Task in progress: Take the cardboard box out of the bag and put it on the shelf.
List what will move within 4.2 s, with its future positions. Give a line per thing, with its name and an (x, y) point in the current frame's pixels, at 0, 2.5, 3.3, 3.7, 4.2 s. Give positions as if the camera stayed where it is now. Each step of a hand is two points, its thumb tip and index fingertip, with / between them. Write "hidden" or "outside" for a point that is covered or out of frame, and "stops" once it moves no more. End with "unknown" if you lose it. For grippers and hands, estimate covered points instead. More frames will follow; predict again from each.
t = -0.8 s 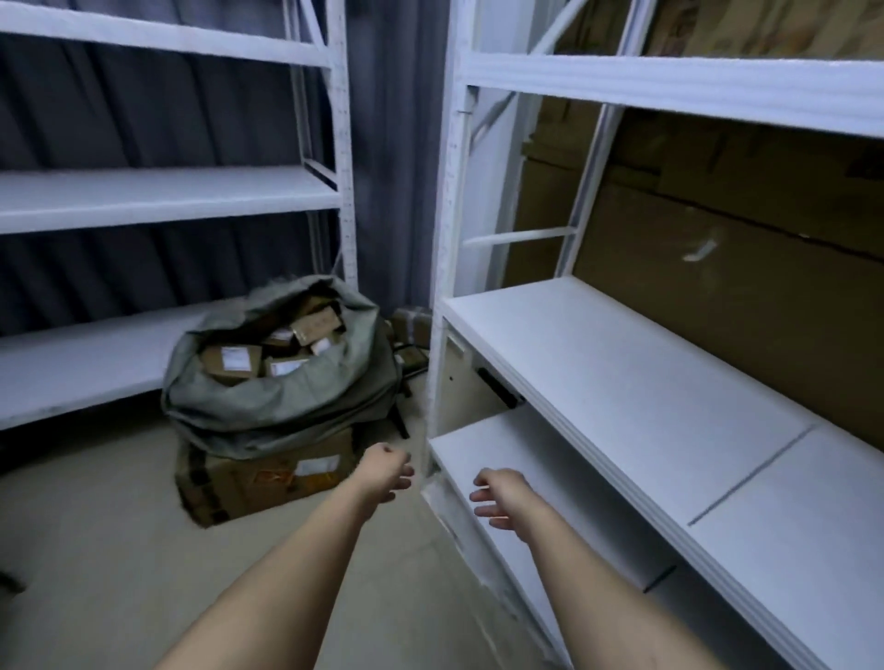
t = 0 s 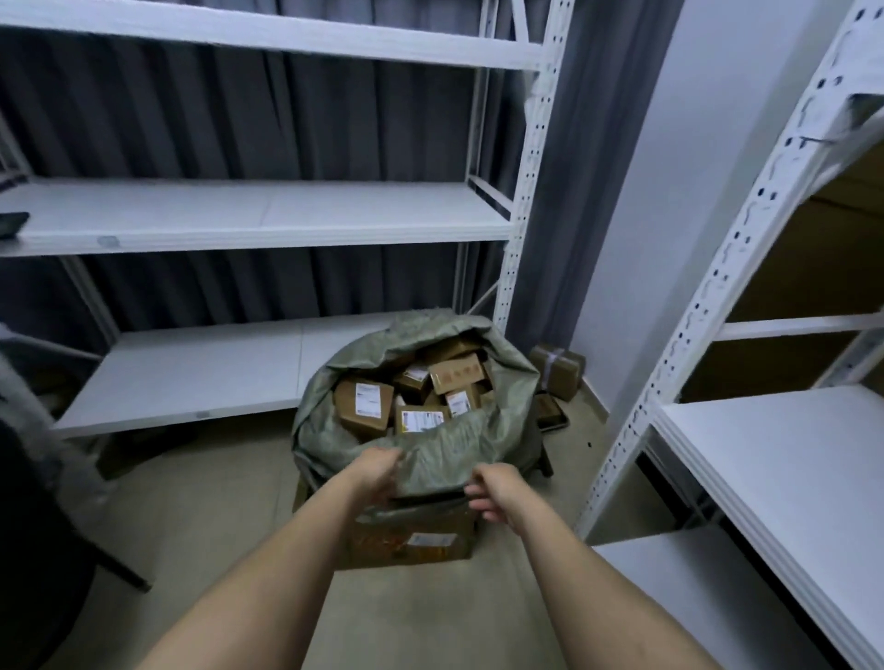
large cardboard box marked 6-1: (456, 373) (436, 345) (419, 339) (435, 290) (469, 285)
left hand: (401, 450)/(405, 459) (433, 304)/(435, 307) (388, 309)/(385, 331) (408, 278)/(411, 302) (448, 272)/(439, 280)
right hand: (476, 469)/(465, 478) (440, 332)/(466, 355) (448, 306)/(449, 322) (439, 297)/(453, 314) (511, 275)/(505, 293)

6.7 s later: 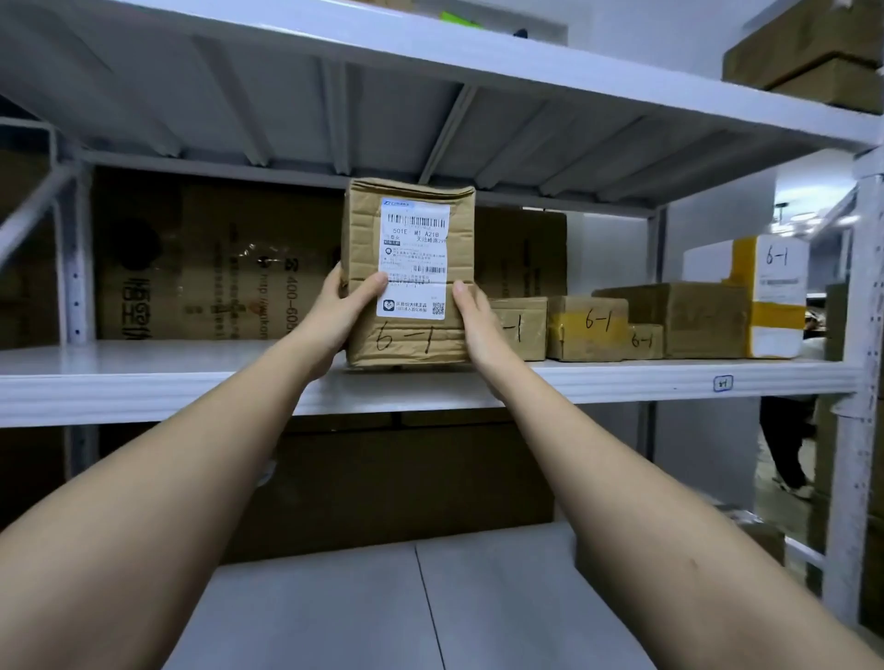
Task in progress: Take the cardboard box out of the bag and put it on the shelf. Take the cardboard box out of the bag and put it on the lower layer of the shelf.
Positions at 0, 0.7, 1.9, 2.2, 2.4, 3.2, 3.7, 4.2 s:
large cardboard box marked 6-1: (409, 273) (419, 288) (415, 290) (415, 290) (396, 295) stops
left hand: (387, 273)/(370, 261) (403, 322)/(366, 305) (397, 319)/(357, 310) (398, 321)/(354, 310) (373, 294)/(338, 287) outside unknown
right hand: (456, 279)/(459, 279) (452, 330)/(468, 337) (453, 331)/(466, 337) (460, 322)/(469, 337) (490, 301)/(483, 318) outside outside unknown

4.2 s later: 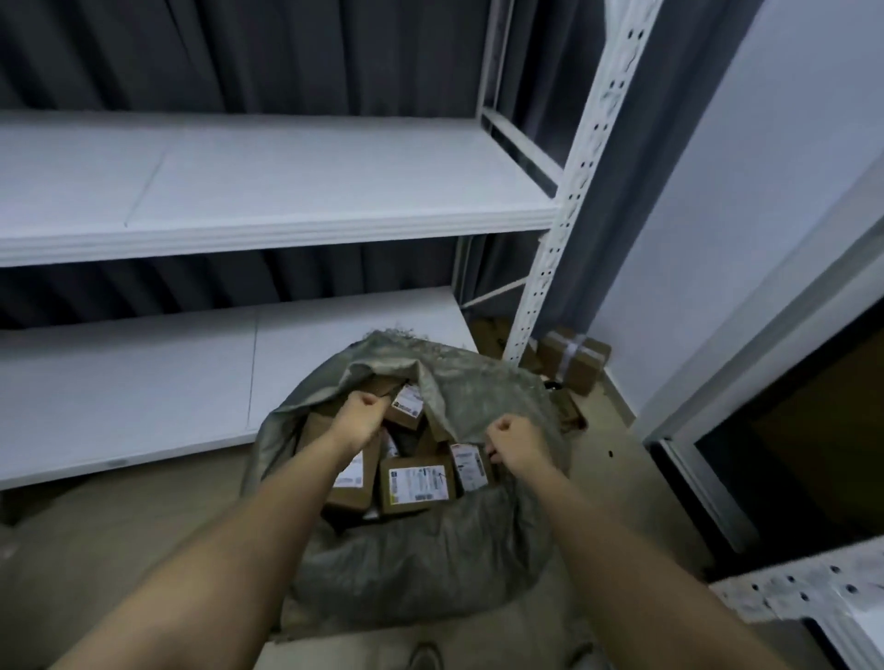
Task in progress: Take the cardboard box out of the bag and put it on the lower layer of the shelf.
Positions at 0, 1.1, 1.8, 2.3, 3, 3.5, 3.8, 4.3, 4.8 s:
small cardboard box marked 6-2: (417, 483) (427, 480) (430, 459) (419, 403) (503, 362) outside hidden hidden hidden
left hand: (387, 395)/(384, 407) (413, 505)/(418, 450) (434, 493)/(411, 438) (407, 401)/(397, 403) (481, 369)/(467, 314) outside/(835, 548) unknown
right hand: (488, 427)/(484, 441) (437, 488)/(460, 479) (440, 459)/(463, 485) (432, 389)/(441, 393) (538, 356)/(550, 336) outside unknown

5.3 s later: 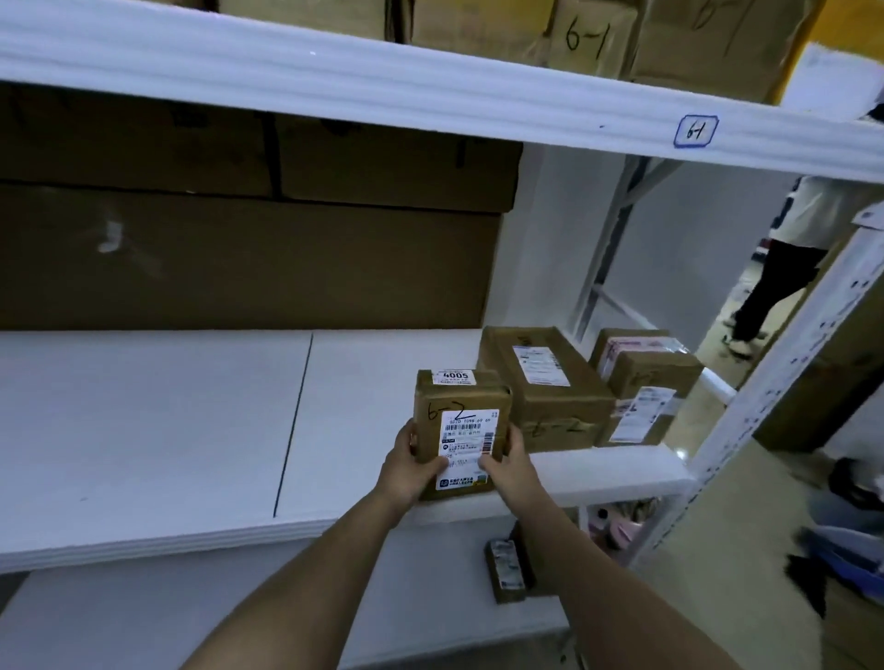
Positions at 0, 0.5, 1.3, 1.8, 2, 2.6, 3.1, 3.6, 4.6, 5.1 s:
small cardboard box marked 6-2: (461, 431) (482, 424) (476, 415) stops
left hand: (448, 460)/(422, 421) (469, 456)/(440, 421) (461, 450)/(424, 418) (462, 461)/(412, 435) (429, 464)/(410, 457) outside outside unknown
right hand: (477, 459)/(496, 422) (497, 455)/(517, 440) (498, 450)/(510, 447) (498, 458)/(513, 457) (479, 473)/(476, 474) (132, 538)/(125, 542) outside outside unknown

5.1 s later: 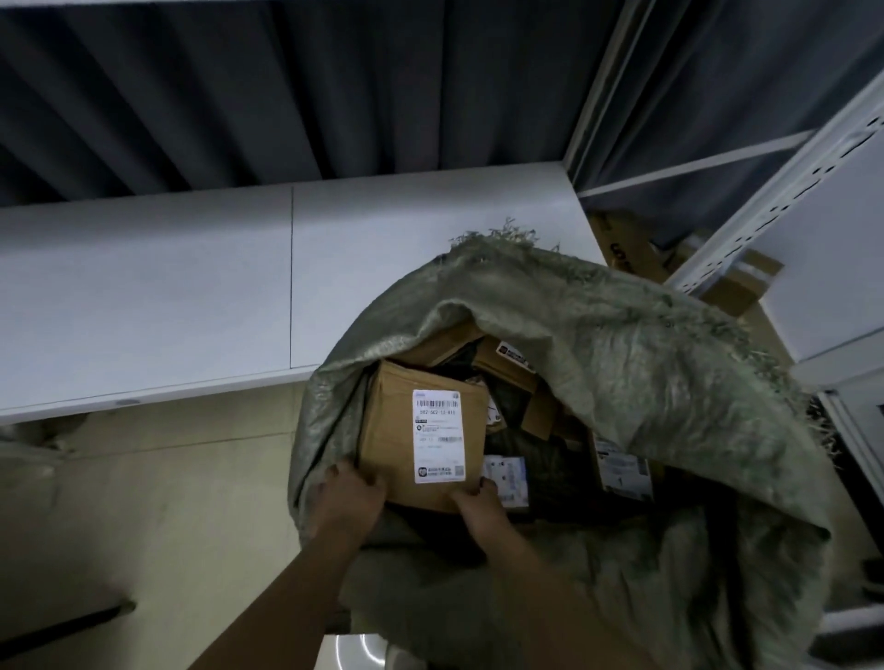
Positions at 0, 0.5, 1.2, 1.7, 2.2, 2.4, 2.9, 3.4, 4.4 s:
flat cardboard box marked 6-3: (425, 437) (435, 430) (575, 486) outside hidden hidden hidden hidden hidden
left hand: (381, 468)/(346, 454) (400, 443)/(363, 416) (478, 398)/(418, 418) unknown
right hand: (449, 485)/(475, 476) (464, 463)/(480, 465) (754, 441)/(686, 454) unknown

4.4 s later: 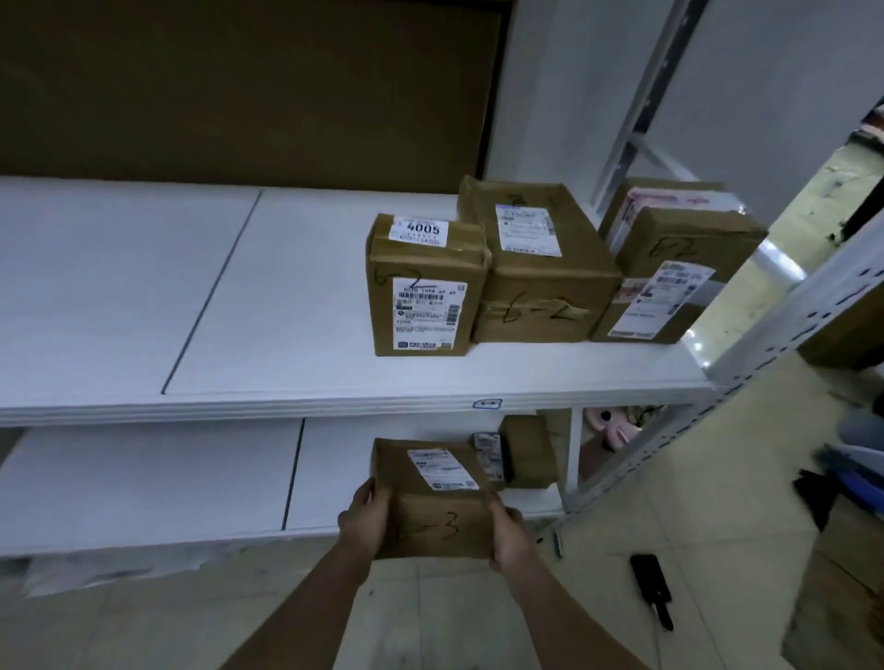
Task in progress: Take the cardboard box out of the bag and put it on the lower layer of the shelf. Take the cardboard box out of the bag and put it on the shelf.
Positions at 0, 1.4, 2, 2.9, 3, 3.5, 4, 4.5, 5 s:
flat cardboard box marked 6-3: (431, 497) (436, 463) (438, 456) (439, 456) (439, 456) (439, 456) hidden hidden hidden
left hand: (383, 477)/(373, 474) (408, 497)/(401, 486) (409, 490)/(402, 478) (400, 503)/(382, 504) (403, 501)/(383, 506) (268, 486)/(256, 507) outside unknown
right hand: (488, 490)/(485, 508) (467, 499)/(472, 498) (468, 491)/(473, 489) (475, 509)/(470, 512) (463, 509)/(459, 511) (333, 479)/(329, 483) outside outside outside

